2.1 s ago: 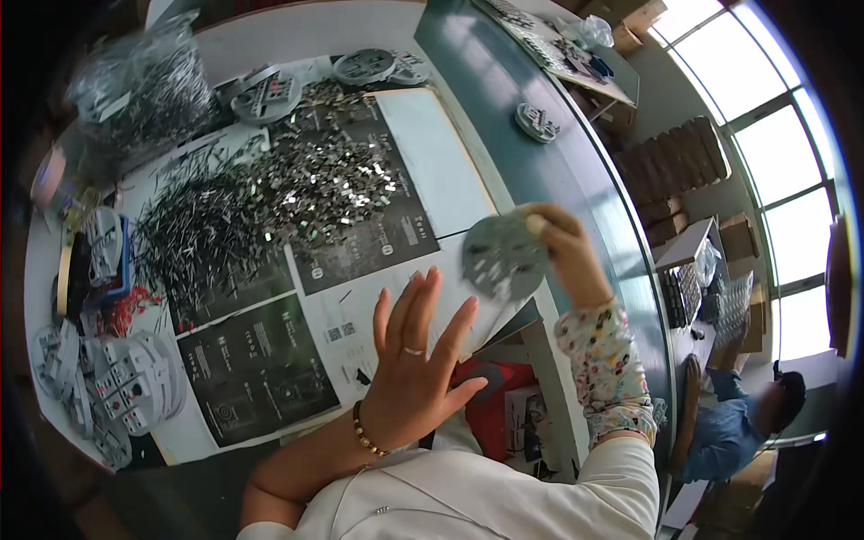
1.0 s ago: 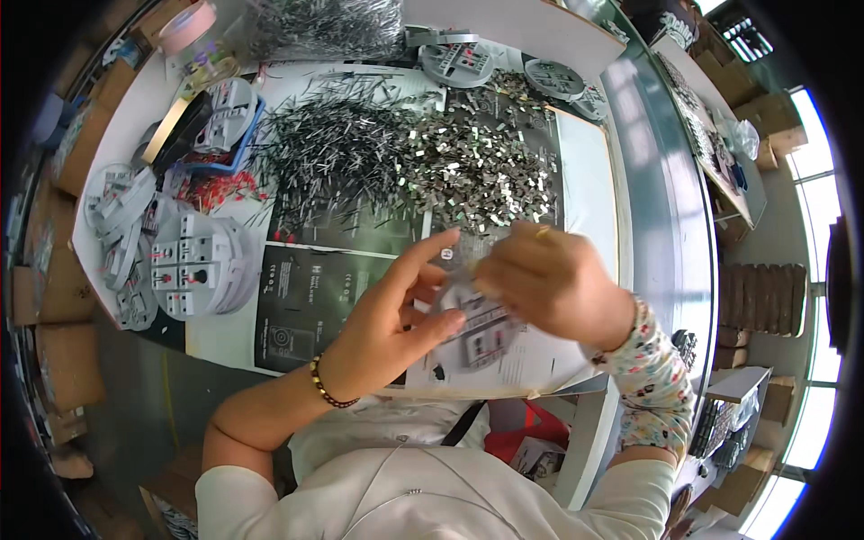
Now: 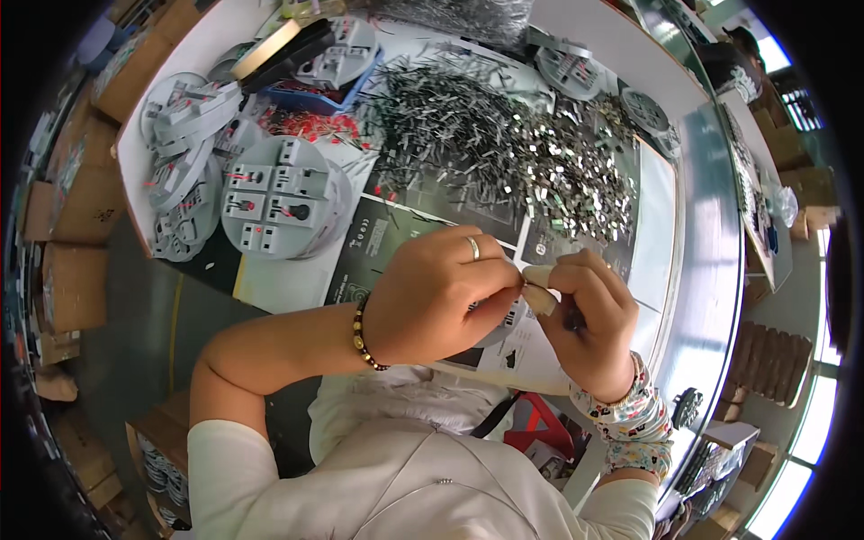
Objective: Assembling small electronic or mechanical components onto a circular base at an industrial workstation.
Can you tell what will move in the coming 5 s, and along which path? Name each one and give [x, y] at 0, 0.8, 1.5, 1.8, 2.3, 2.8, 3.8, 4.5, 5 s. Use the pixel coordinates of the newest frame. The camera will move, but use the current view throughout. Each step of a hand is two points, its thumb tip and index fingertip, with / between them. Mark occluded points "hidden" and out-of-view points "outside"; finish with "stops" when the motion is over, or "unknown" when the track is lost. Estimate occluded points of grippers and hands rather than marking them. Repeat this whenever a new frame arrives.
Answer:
round gray plastic base: [494, 321] [488, 299] [490, 300] [491, 301] [490, 300] [488, 305] [478, 300] stops
small dark-handled screwdriver: [572, 319] [535, 363] [534, 359] [537, 359] hidden hidden hidden hidden [558, 271]
left hand: [498, 290]/[516, 282] [488, 317]/[489, 314] [490, 317]/[492, 314] [490, 316]/[490, 314] [485, 316]/[489, 312] [486, 315]/[492, 311] [454, 232]/[459, 228] [470, 269]/[479, 261] [468, 287]/[477, 282]
right hand: [530, 293]/[532, 272] [507, 359]/[504, 344] [514, 330]/[517, 323] [515, 331]/[517, 325] [520, 332]/[513, 324] [526, 335]/[515, 328] [553, 241]/[547, 223] [559, 243]/[545, 224] [550, 268]/[549, 249]

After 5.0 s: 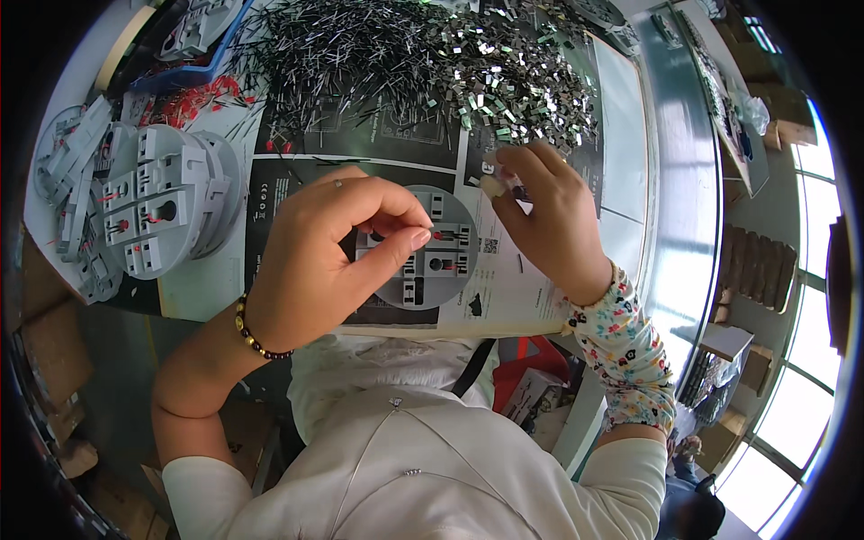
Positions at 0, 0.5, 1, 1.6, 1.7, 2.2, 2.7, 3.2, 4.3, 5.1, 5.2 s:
small dark-handled screwdriver: [518, 193] [555, 206] [525, 204] [565, 224] [571, 234] [528, 262] [519, 257] [509, 252] [504, 238] [507, 274] [492, 284]
left hand: [404, 235]/[414, 228] [409, 254]/[424, 246] [413, 258]/[429, 252] [413, 261]/[429, 257] [412, 262]/[427, 258] [414, 259]/[427, 256] [415, 258]/[429, 256] [415, 260]/[428, 258] [429, 256]/[434, 258] stops
right hand: [509, 191]/[504, 169] [537, 206]/[531, 181] [523, 193]/[508, 171] [543, 218]/[533, 197] [546, 244]/[538, 217] [521, 271]/[509, 252] [518, 263]/[510, 251] [482, 257]/[475, 248] [472, 240]/[465, 244] [482, 276]/[479, 262] [481, 280]/[475, 270]

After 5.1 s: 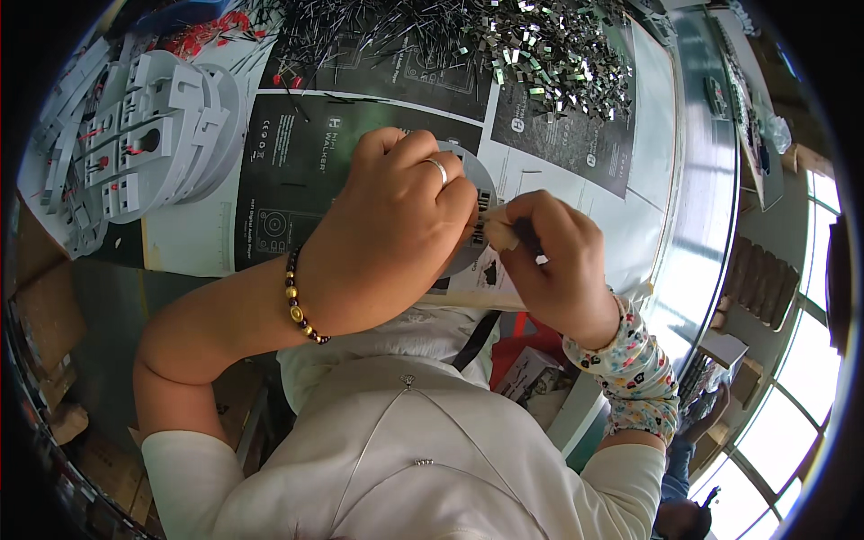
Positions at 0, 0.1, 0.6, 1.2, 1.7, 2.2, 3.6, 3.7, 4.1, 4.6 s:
round gray plastic base: [135, 135] [135, 135] [135, 135] [135, 135] [135, 135] [135, 135] [85, 82] [419, 141] [446, 222] [438, 203]
small dark-handled screwdriver: [529, 243] [513, 252] [540, 259] [588, 274] [504, 244] [507, 266] hidden hidden [559, 141] [568, 160]
left hand: [446, 220]/[458, 219] [445, 221]/[456, 220] [442, 242]/[456, 229] [429, 267]/[460, 236] [429, 282]/[470, 241] [434, 280]/[473, 240] unknown
right hand: [501, 242]/[500, 226] [500, 247]/[497, 234] [504, 252]/[485, 249] [630, 210]/[612, 227] [583, 206]/[552, 243] [575, 293]/[557, 319] [714, 319]/[717, 312] [683, 250]/[691, 225] [552, 131]/[551, 112] [562, 150]/[557, 126]

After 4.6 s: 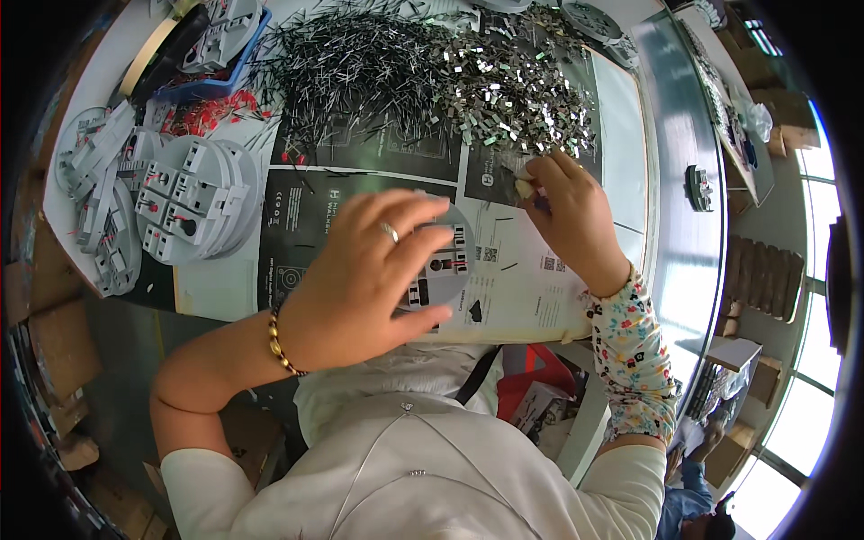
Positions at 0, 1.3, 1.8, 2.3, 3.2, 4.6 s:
small dark-handled screwdriver: [540, 201] [519, 303] [483, 309] [483, 300] [462, 286] hidden
left hand: [432, 294]/[452, 235] [430, 272]/[430, 263] [429, 270]/[430, 267] [432, 267]/[432, 267] [426, 266]/[432, 262] [405, 258]/[422, 235]
right hand: [535, 193]/[526, 172] [494, 305]/[488, 283] [475, 282]/[470, 273] [480, 287]/[468, 273] [479, 278]/[465, 273] [517, 229]/[507, 212]

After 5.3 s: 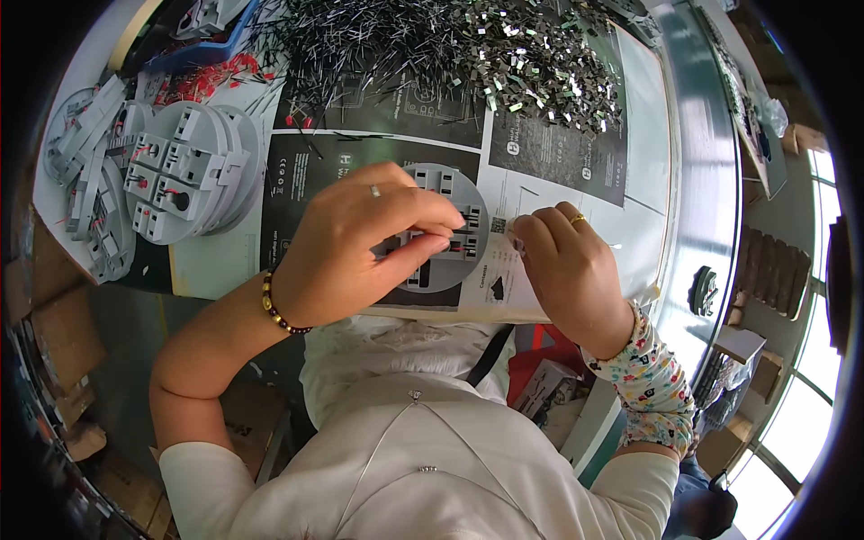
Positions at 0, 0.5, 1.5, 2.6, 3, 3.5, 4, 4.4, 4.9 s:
small dark-handled screwdriver: hidden [536, 237] [510, 236] [506, 212] [505, 211] [484, 245] [495, 230] [502, 220] [503, 245]
left hand: [427, 236]/[449, 227] [434, 236]/[460, 226] [437, 236]/[444, 231] [448, 237]/[451, 235] [445, 238]/[448, 235] [443, 235]/[451, 230] [442, 245]/[450, 235] [443, 257]/[454, 233] [423, 289]/[457, 256]
right hand: [530, 242]/[517, 227] [515, 246]/[510, 230] [487, 256]/[480, 250] [490, 237]/[490, 239] [494, 242]/[492, 240] [494, 248]/[486, 236] [479, 262]/[473, 251] [478, 249]/[487, 247] [618, 190]/[567, 241]

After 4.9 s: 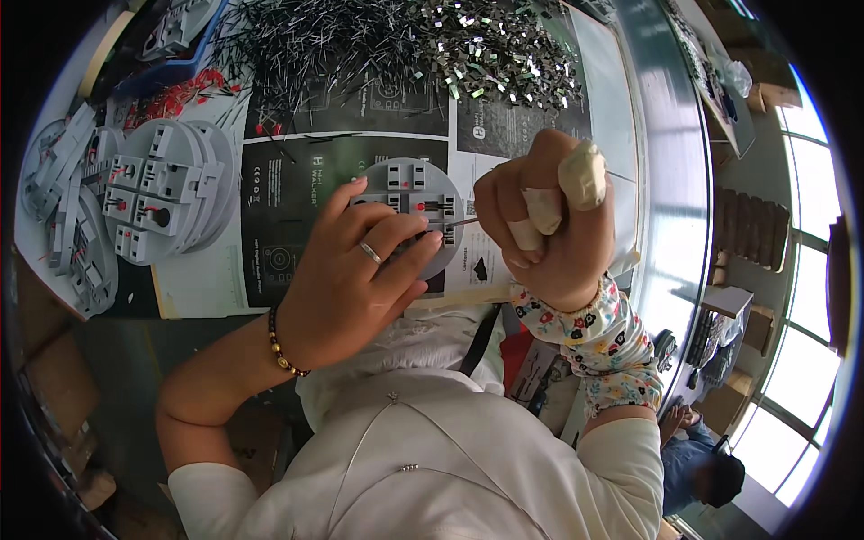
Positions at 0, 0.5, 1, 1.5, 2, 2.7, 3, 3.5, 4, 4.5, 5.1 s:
round gray plastic base: [408, 217] [398, 218] [394, 221] [414, 208] [685, 294] [685, 309] [685, 325] [685, 325] [685, 325] [685, 325] hidden
round gray plastic base: [664, 350] [664, 350] [664, 350] [664, 350] [644, 324] [632, 310] [439, 197] [411, 213] [420, 216] stops
small dark-handled screwdriver: [477, 220] [442, 210] [461, 244] [616, 241] hidden hidden hidden hidden hidden [513, 287] [509, 256]
left hand: [405, 281]/[434, 243] [403, 280]/[432, 243] [414, 283]/[433, 237] [411, 288]/[432, 241] [511, 290]/[527, 251] [528, 307]/[554, 260] [416, 255]/[422, 159] [348, 257]/[359, 214] [422, 239]/[432, 230] [429, 236]/[427, 228] [429, 236]/[427, 237]
right hand: [579, 154]/[537, 208] [505, 146]/[489, 202] [547, 205]/[528, 254] [537, 233]/[542, 194] [690, 290]/[681, 303] [656, 303]/[657, 285] [490, 152]/[472, 134] [485, 85]/[476, 78] [483, 283]/[460, 272] [482, 256]/[468, 243] [479, 246]/[480, 237]

